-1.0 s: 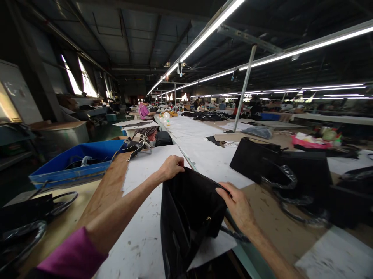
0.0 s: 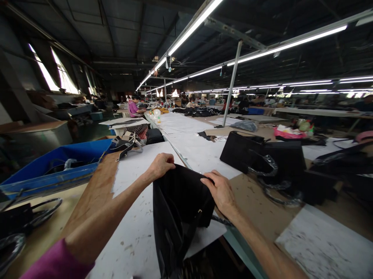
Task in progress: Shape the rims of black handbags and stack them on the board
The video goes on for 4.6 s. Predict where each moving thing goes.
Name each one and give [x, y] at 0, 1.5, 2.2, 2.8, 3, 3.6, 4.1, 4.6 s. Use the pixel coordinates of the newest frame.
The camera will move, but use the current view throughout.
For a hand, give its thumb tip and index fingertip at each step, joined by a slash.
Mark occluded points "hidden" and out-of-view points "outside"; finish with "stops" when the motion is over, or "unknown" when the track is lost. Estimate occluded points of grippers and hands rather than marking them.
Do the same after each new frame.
black handbag with plastic-wrapped handles: [180, 212] [179, 209] [178, 211] [179, 213] [180, 212] [195, 222] [194, 220] [192, 222]
left hand: [174, 166]/[173, 167] [172, 166]/[172, 166] [175, 167]/[177, 167] [173, 167]/[176, 167] [173, 167]/[175, 167] [178, 165]/[178, 154] [157, 220]/[158, 205] [154, 203]/[157, 198]
right hand: [204, 179]/[202, 179] [180, 166]/[180, 169] [184, 170]/[186, 173] [209, 182]/[215, 194] [204, 181]/[208, 187] [202, 178]/[206, 179] [213, 183]/[219, 187] [220, 190]/[218, 174]

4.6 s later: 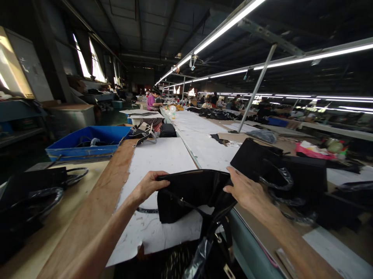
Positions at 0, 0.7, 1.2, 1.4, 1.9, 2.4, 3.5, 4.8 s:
black handbag with plastic-wrapped handles: [201, 208] [195, 201] [195, 200] [195, 200] [194, 200] [195, 200] [197, 202] [201, 201]
left hand: [171, 184]/[173, 181] [173, 186]/[175, 181] [172, 184]/[174, 179] [172, 184]/[173, 178] [172, 183]/[173, 177] [171, 178]/[172, 176] [173, 178]/[177, 179] [203, 172]/[202, 172]
right hand: [230, 187]/[229, 174] [206, 177]/[197, 168] [205, 175]/[200, 171] [204, 177]/[202, 173] [202, 176]/[204, 177] [204, 171]/[206, 175] [205, 169]/[208, 174] [220, 182]/[224, 170]

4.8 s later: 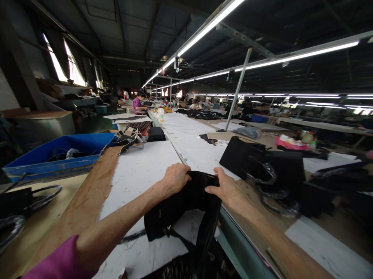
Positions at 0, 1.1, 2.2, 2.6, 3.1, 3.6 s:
left hand: [188, 178]/[188, 178] [194, 177]/[199, 178] [189, 181]/[191, 175] [197, 176]/[195, 177] [198, 175]/[199, 176] [195, 176]/[196, 179]
right hand: [207, 187]/[211, 173] [213, 180]/[214, 185] [207, 176]/[209, 183] [203, 180]/[207, 180] [203, 176]/[205, 179] [203, 177]/[206, 183]

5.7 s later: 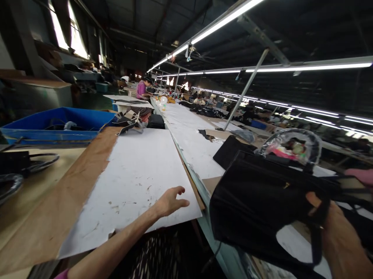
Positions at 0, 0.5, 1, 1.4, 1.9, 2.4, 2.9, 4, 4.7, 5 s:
black handbag with plastic-wrapped handles: [265, 203] [251, 198] [179, 186] [179, 185] [180, 187] [179, 189] [178, 186] [177, 188] [177, 190] [174, 187]
left hand: [188, 203]/[186, 194] [211, 202]/[207, 188] [153, 154]/[155, 156] [158, 154]/[161, 154] [169, 155]/[173, 154] [175, 160]/[176, 157] [171, 159]/[170, 161] [173, 155]/[173, 156] [173, 156]/[177, 156] [173, 156]/[177, 156]

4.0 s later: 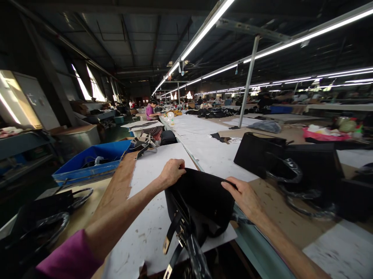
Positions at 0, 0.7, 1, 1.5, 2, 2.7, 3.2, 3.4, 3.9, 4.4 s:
black handbag with plastic-wrapped handles: [195, 208] [195, 210] [192, 206] [192, 206] [199, 217] [202, 218] [206, 214] [204, 213] [198, 209] [199, 215]
left hand: [183, 171]/[184, 172] [184, 172]/[189, 171] [184, 172]/[189, 172] [184, 172]/[188, 173] [187, 169]/[192, 170] [192, 180]/[188, 156] [181, 174]/[185, 167] [178, 177]/[186, 170] [178, 176]/[185, 175] [180, 173]/[183, 176]
right hand: [224, 183]/[227, 190] [223, 182]/[224, 186] [205, 175]/[209, 178] [192, 173]/[196, 176] [224, 188]/[233, 202] [204, 180]/[207, 182] [196, 174]/[196, 170] [196, 173]/[196, 175] [195, 171]/[198, 175] [188, 174]/[192, 173]

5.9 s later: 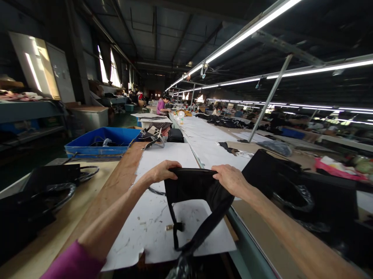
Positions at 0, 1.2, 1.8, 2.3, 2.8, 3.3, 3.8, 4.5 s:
left hand: [177, 179]/[183, 173] [195, 174]/[198, 173] [204, 178]/[198, 175] [208, 178]/[209, 178] [204, 170]/[203, 170] [205, 171]/[207, 171] [212, 173]/[213, 171] [199, 173]/[203, 171]

